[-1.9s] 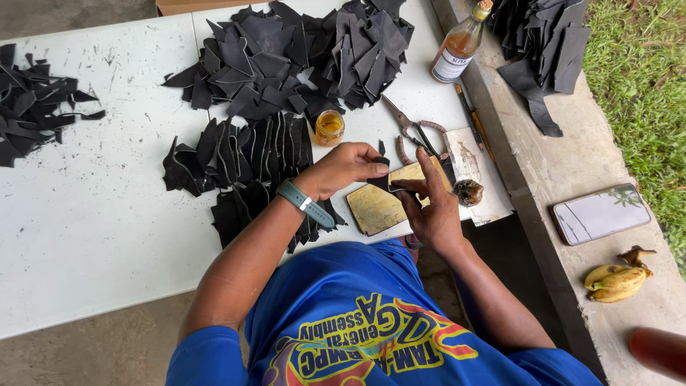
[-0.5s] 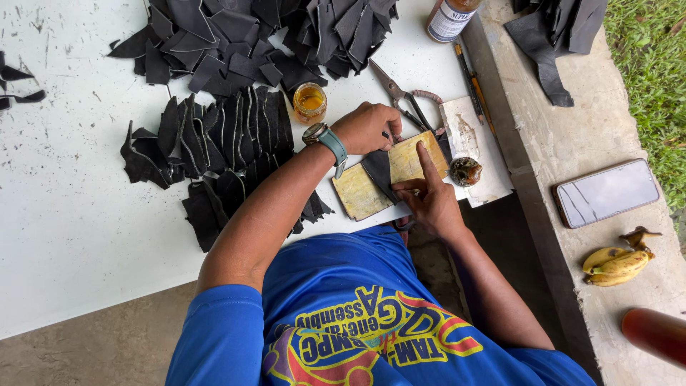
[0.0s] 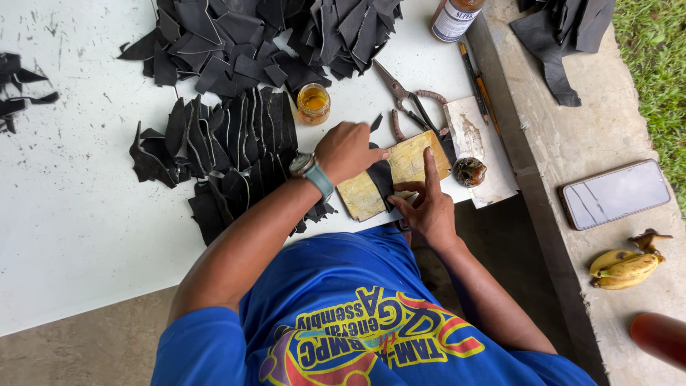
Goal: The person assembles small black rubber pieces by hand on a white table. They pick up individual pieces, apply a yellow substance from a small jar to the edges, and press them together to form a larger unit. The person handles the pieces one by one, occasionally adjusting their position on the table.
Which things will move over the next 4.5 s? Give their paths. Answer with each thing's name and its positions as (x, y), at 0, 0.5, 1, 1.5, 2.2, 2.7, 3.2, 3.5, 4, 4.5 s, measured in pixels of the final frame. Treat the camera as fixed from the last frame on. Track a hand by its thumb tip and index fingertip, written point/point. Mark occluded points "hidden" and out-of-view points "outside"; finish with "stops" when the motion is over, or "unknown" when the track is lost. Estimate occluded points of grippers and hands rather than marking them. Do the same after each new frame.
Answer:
yellow stained rectangular board: (393, 176) (398, 170) (403, 135) (387, 132) (392, 141) (364, 181) stops
long tapered black rubber piece: (381, 178) (388, 162) (389, 122) (372, 122) (380, 82) (271, 145) (273, 169) (271, 173) (305, 171) (302, 182)
left hand: (385, 155)/(359, 149) (384, 163)/(385, 138) (384, 131)/(387, 98) (374, 112)/(366, 100) (374, 84)/(370, 86) (258, 124)/(259, 115) (261, 162)/(259, 157) (264, 165)/(257, 148) (302, 159)/(300, 118) (306, 160)/(305, 118)
right hand: (392, 202)/(434, 150) (395, 197)/(444, 150) (389, 175)/(410, 134) (370, 177)/(393, 143) (418, 141)/(413, 131) (342, 135)/(335, 94) (327, 133)/(326, 113) (334, 136)/(329, 113) (368, 185)/(343, 129) (351, 180)/(321, 139)

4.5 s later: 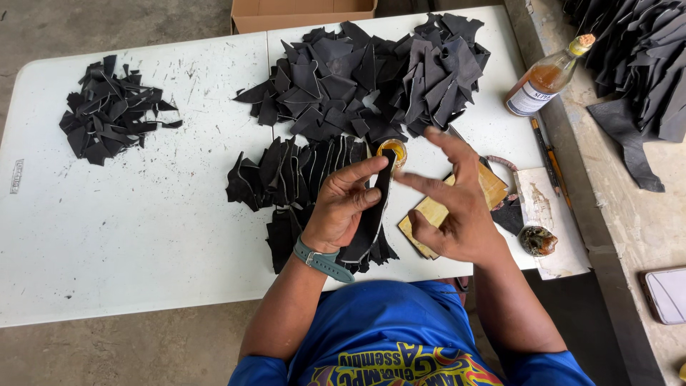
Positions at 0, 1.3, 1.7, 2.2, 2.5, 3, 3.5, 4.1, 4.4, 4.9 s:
long tapered black rubber piece: (371, 214) (368, 199) (366, 201) (352, 188) (339, 200) (343, 188) (358, 191) (350, 180) stops
left hand: (377, 196)/(381, 161) (363, 197)/(361, 169) (369, 200)/(367, 163) (348, 190)/(343, 159) (336, 190)/(328, 172) (345, 205)/(336, 166) (362, 197)/(357, 162) (356, 193)/(339, 146) (364, 198)/(353, 151) (355, 197)/(343, 152)
right hand: (417, 218)/(399, 180) (408, 247)/(389, 212) (404, 229)/(386, 196) (412, 216)/(398, 196) (404, 175)/(399, 155) (398, 185)/(388, 160) (398, 225)/(373, 184) (399, 229)/(380, 209) (392, 235)/(374, 189) (403, 249)/(388, 228)

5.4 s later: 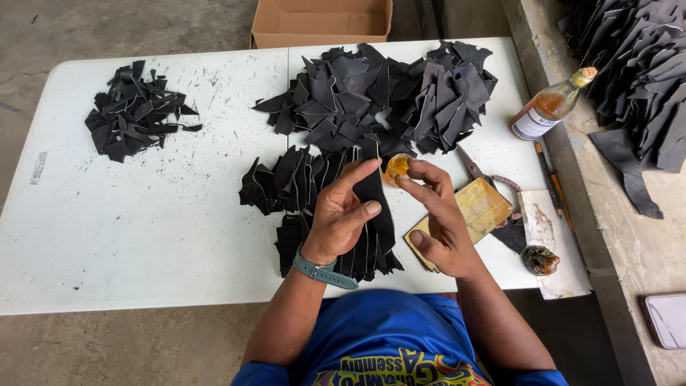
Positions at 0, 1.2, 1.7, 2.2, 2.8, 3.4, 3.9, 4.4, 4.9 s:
yellow stained rectangular board: (467, 218) (467, 218) (467, 218) (467, 218) (457, 213) stops
small glass jar of yellow glue: (398, 169) (398, 169) (398, 169) (398, 169) (398, 169) (398, 169) (398, 169) (398, 169) (435, 167)
long tapered black rubber piece: (371, 193) (330, 175) (299, 231) (296, 234) (296, 234) (296, 234) (296, 234) hidden hidden
wide angular black rubber piece: (511, 235) (511, 235) (511, 235) (511, 235) (503, 218) (499, 200) (453, 177) (399, 109) hidden
left hand: (380, 206)/(377, 162) (327, 186)/(311, 165) (291, 242)/(291, 244) (276, 230)/(282, 225) (435, 280)/(434, 265) (437, 232)/(431, 220) (436, 194)/(424, 174) (395, 115)/(394, 107) (385, 136)/(398, 131)
right hand: (412, 238)/(399, 185) (439, 219)/(447, 178) (415, 246)/(430, 204) (420, 232)/(448, 185) (507, 236)/(525, 177) (525, 197)/(560, 164) (467, 178)/(484, 143) (423, 172)/(472, 118) (424, 184)/(464, 129)

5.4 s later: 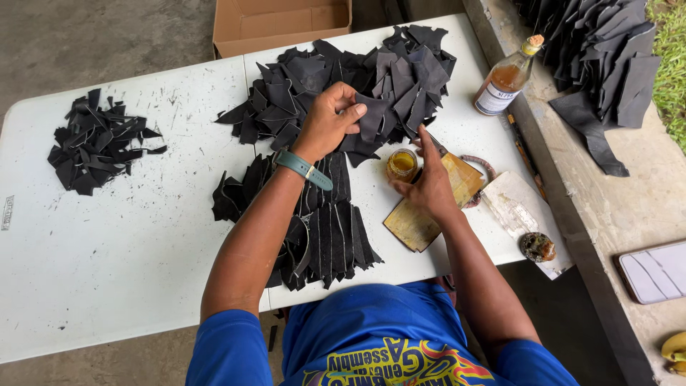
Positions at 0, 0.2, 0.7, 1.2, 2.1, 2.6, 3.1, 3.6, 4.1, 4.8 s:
yellow stained rectangular board: (427, 206) (427, 206) (427, 206) (427, 206) (437, 190) (407, 175) (423, 222) stops
flared black rubber piece: (371, 115) (380, 116) (382, 177) (386, 205) (384, 219) (390, 185) (350, 211) (343, 229) (361, 227) (365, 230)
left hand: (362, 108)/(358, 104) (371, 110)/(368, 107) (370, 193)/(364, 159) (378, 209)/(387, 188) (374, 215)/(384, 196) (382, 185)/(387, 157) (340, 208)/(347, 184) (342, 222)/(347, 203) (356, 219)/(360, 191) (360, 220)/(363, 193)
right hand: (393, 182)/(427, 121) (395, 168)/(445, 114) (411, 152)/(438, 102) (424, 166)/(460, 113) (480, 179)/(511, 133) (448, 171)/(484, 132) (458, 201)/(479, 158) (396, 189)/(397, 171) (421, 236)/(403, 195) (402, 239)/(382, 203)

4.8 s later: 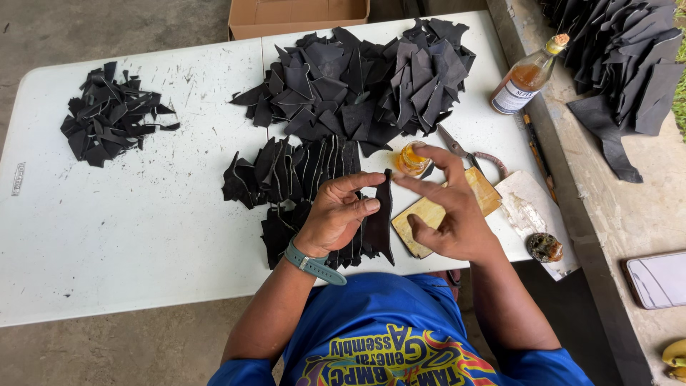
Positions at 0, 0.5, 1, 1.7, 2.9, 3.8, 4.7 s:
flared black rubber piece: (379, 217) (371, 210) (376, 202) (373, 197) (367, 183) (373, 205) (353, 209)
left hand: (375, 206)/(380, 179) (364, 194)/(364, 172) (375, 208)/(377, 171) (371, 201)/(373, 175) (373, 211)/(369, 147) (369, 220)/(377, 171) (356, 198)/(343, 183)
right hand: (418, 226)/(400, 188) (409, 247)/(407, 210) (405, 229)/(403, 177) (433, 232)/(394, 186) (385, 248)/(384, 219) (399, 221)/(396, 181) (373, 228)/(392, 160)

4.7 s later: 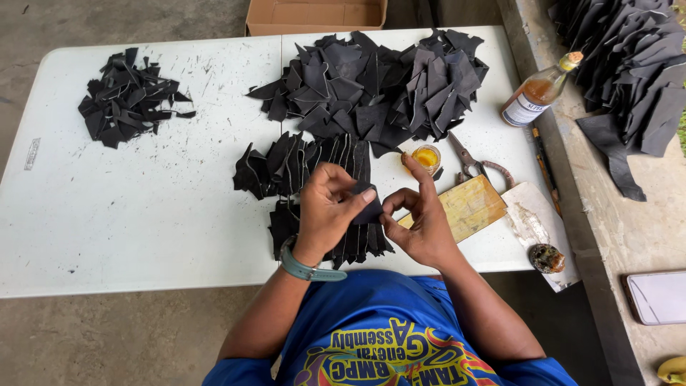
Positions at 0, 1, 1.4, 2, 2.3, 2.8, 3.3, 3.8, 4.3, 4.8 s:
flared black rubber piece: (366, 204) (288, 211) hidden hidden hidden hidden hidden hidden hidden hidden
triangular black rubber piece: hidden hidden hidden (362, 99) (376, 146) (370, 159) (373, 191) (373, 203) (370, 207) (371, 209)
left hand: (370, 193)/(358, 177) (280, 242)/(292, 233) (361, 162)/(358, 144) (378, 115)/(369, 113) (368, 123)/(359, 115) (360, 149)/(364, 133) (371, 167)/(372, 150) (376, 178)/(380, 158) (373, 180)/(377, 161) (376, 183)/(382, 165)
right hand: (383, 224)/(407, 158) (437, 174)/(478, 126) (447, 159)/(498, 108) (433, 178)/(433, 153) (427, 181)/(425, 162) (425, 183)/(423, 162) (447, 212)/(437, 155) (408, 206)/(405, 146) (408, 213)/(398, 173) (411, 194)/(406, 157)

